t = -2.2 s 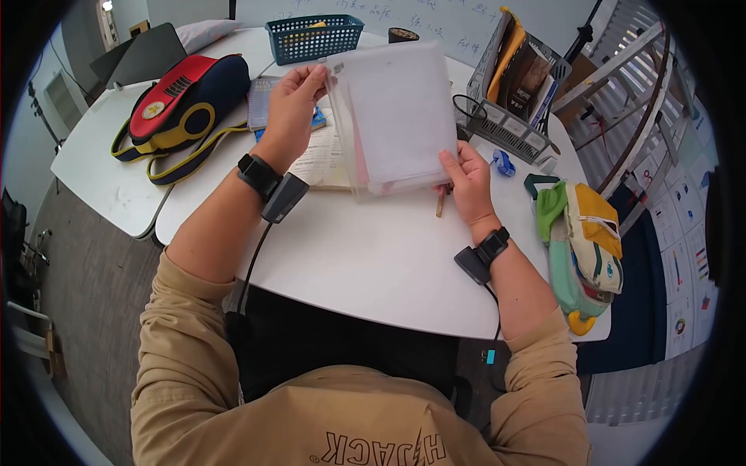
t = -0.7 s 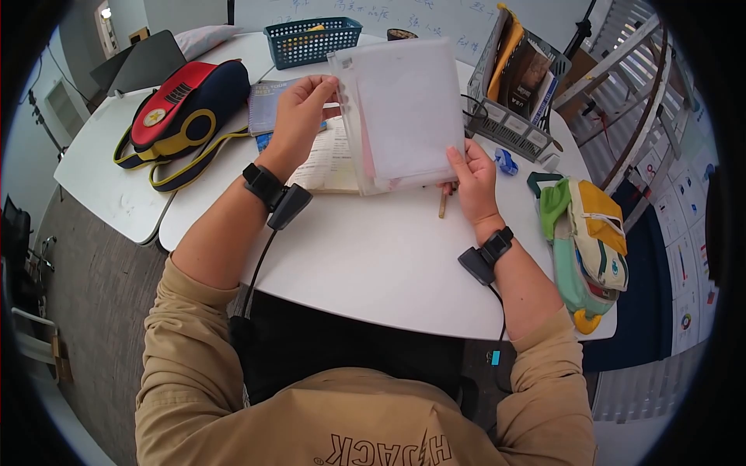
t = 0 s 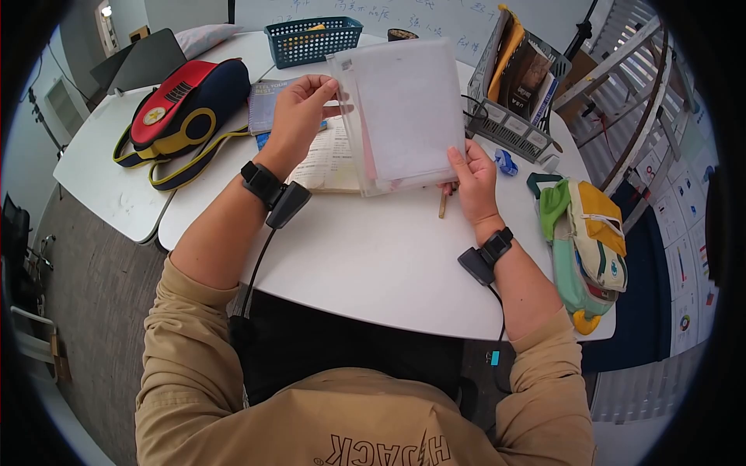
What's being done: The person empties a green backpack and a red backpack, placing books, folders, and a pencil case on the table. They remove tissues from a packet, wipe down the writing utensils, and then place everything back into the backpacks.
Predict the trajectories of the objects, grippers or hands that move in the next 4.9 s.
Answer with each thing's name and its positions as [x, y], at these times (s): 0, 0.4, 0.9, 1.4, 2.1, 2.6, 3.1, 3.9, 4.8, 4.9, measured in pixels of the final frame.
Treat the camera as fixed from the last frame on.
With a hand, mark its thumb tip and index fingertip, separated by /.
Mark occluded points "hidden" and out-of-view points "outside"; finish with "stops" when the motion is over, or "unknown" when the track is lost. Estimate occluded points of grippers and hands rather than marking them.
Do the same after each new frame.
left hand: [335, 80]/[339, 86] [330, 75]/[336, 79] [323, 72]/[330, 75] [330, 75]/[338, 80] [341, 87]/[347, 94] [340, 85]/[348, 92] [334, 81]/[339, 83] [330, 77]/[334, 80] [353, 98]/[359, 107] [354, 98]/[358, 106]

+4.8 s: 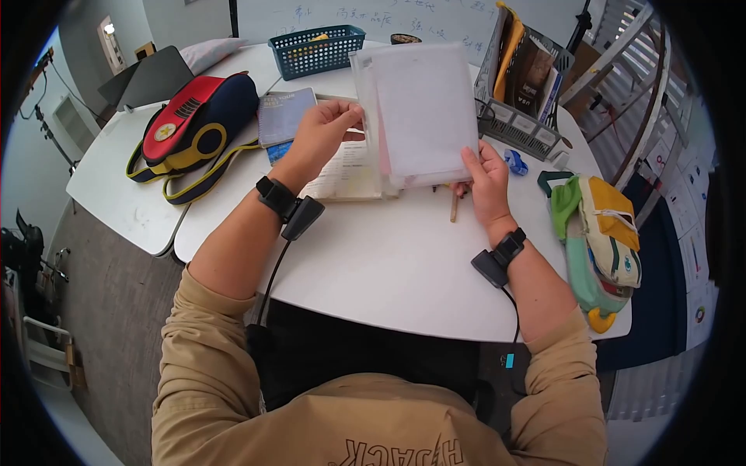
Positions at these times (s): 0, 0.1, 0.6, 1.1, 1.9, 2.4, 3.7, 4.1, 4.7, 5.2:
translucent plastic document pouch: [417, 115] [417, 115] [419, 113] [424, 110] [426, 108] [434, 105] [426, 108] [432, 104] [435, 100] [441, 99]
left hand: [358, 107]/[365, 115] [359, 107]/[364, 115] [363, 111]/[366, 118] [367, 114]/[369, 123] [369, 116]/[371, 126] [374, 119]/[378, 130] [370, 116]/[373, 125] [378, 126]/[377, 137] [379, 128]/[376, 136] [383, 133]/[381, 139]

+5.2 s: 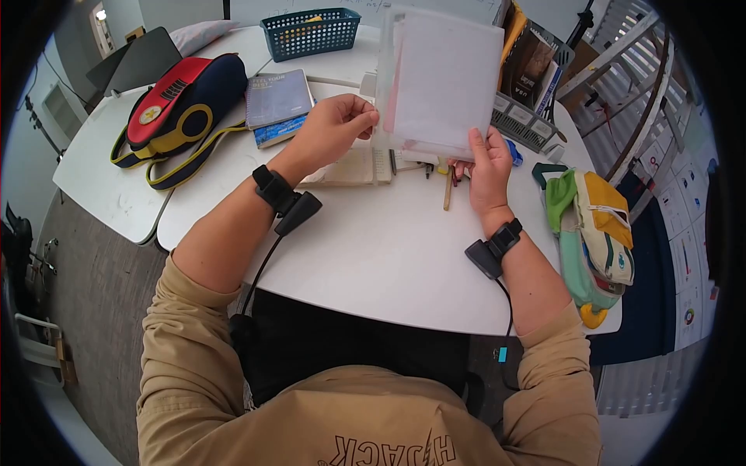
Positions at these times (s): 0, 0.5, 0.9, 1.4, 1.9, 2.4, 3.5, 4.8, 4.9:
translucent plastic document pouch: [439, 83] [445, 78] [449, 76] [450, 77] [452, 76] [452, 76] [428, 85] [404, 71] [403, 69]
left hand: [377, 115]/[374, 122] [378, 121]/[377, 128] [376, 115]/[375, 122] [374, 124]/[375, 124] [376, 125]/[375, 128] [377, 118]/[374, 124] [363, 93]/[365, 103] [326, 66]/[334, 72] [326, 67]/[335, 72]
right hand: [474, 128]/[464, 133] [478, 127]/[469, 131] [477, 126]/[468, 131] [482, 125]/[472, 129] [480, 126]/[471, 129] [478, 127]/[469, 130] [464, 131]/[454, 132] [441, 147]/[437, 140] [441, 147]/[436, 143]

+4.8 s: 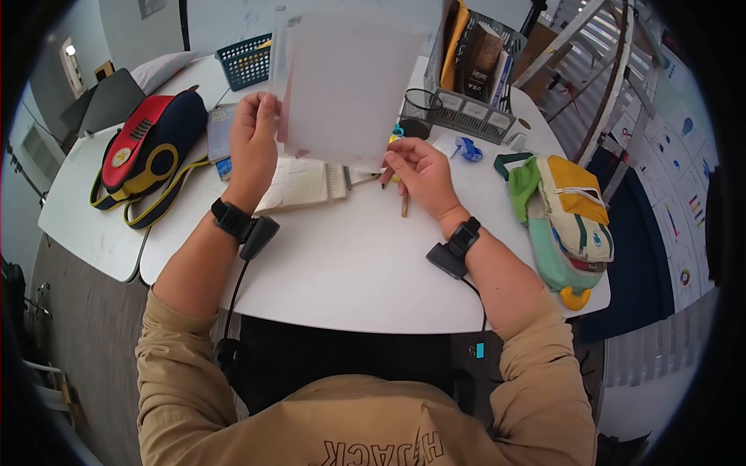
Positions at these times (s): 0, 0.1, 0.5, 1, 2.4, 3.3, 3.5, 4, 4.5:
translucent plastic document pouch: [343, 90] [341, 88] [352, 82] [364, 86] [322, 121] [146, 199] [149, 202] [153, 211] hidden
red and navy backpack with yellow trim: [152, 144] [152, 144] [152, 144] [152, 144] [149, 195] [144, 194] [142, 198] [147, 202] [150, 196]
left hand: [267, 98]/[277, 102] [268, 98]/[278, 101] [297, 112]/[306, 111] [327, 131]/[325, 123] [99, 122]/[97, 116] [104, 127]/[102, 120] [103, 135]/[102, 128] [103, 139]/[99, 131] [160, 226]/[145, 170]
right hand: [388, 157]/[385, 151] [388, 157]/[384, 154] [396, 149]/[394, 149] [388, 146]/[384, 144] [390, 146]/[378, 150] [160, 182]/[153, 189] [164, 189]/[167, 199] [187, 199]/[188, 195] [311, 160]/[326, 151]

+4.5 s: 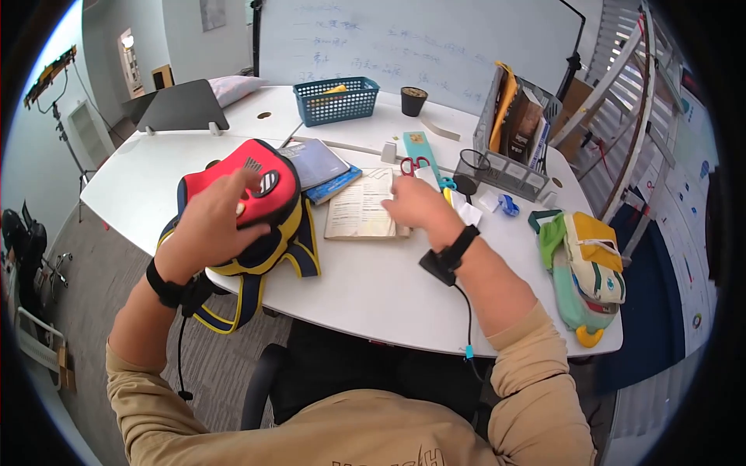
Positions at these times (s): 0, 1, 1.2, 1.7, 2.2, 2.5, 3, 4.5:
red and navy backpack with yellow trim: [242, 204] [286, 200] stops
stack of worn cream-paged books: [361, 206] [378, 200] [382, 201] [392, 199] [402, 196] [401, 193] [388, 197] [413, 196]
left hand: [262, 231]/[259, 181] [369, 224]/[329, 206] [378, 211]/[344, 206] [376, 192]/[369, 195] [394, 185]/[386, 185] [388, 188]/[386, 186] [376, 192]/[373, 192] [406, 220]/[404, 191]
right hand: [385, 202]/[396, 196] [448, 226]/[456, 210] [434, 229]/[434, 209] [428, 227]/[428, 210] [432, 223]/[439, 205] [435, 220]/[439, 206] [430, 224]/[442, 215] [428, 223]/[434, 198]

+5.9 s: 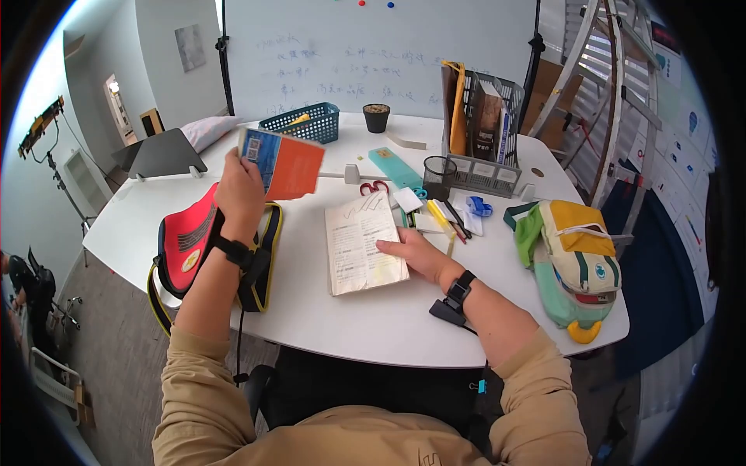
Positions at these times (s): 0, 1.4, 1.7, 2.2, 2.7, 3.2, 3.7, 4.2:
stack of worn cream-paged books: [365, 243] [383, 169] [365, 169] [354, 200] [352, 194] [323, 162] [327, 206] [332, 247]
purple spiral notebook: hidden [356, 222] [349, 224] [350, 252] [352, 248] [327, 222] [336, 212] [356, 218]
blue and orange book: [281, 164] [400, 230] [397, 227] [329, 214] [330, 207] [300, 177] [277, 171] [295, 240]
left hand: [245, 159]/[239, 150] [337, 213]/[316, 206] [352, 231]/[343, 209] [352, 253]/[339, 212] [354, 253]/[343, 218] [323, 221]/[315, 204] [323, 207]/[326, 205] [260, 291]/[243, 236]
right hand: [377, 244]/[371, 235] [382, 236]/[379, 219] [376, 242]/[386, 215] [359, 274]/[378, 206] [353, 267]/[363, 212] [358, 256]/[364, 227] [371, 229]/[366, 217] [390, 219]/[384, 210]

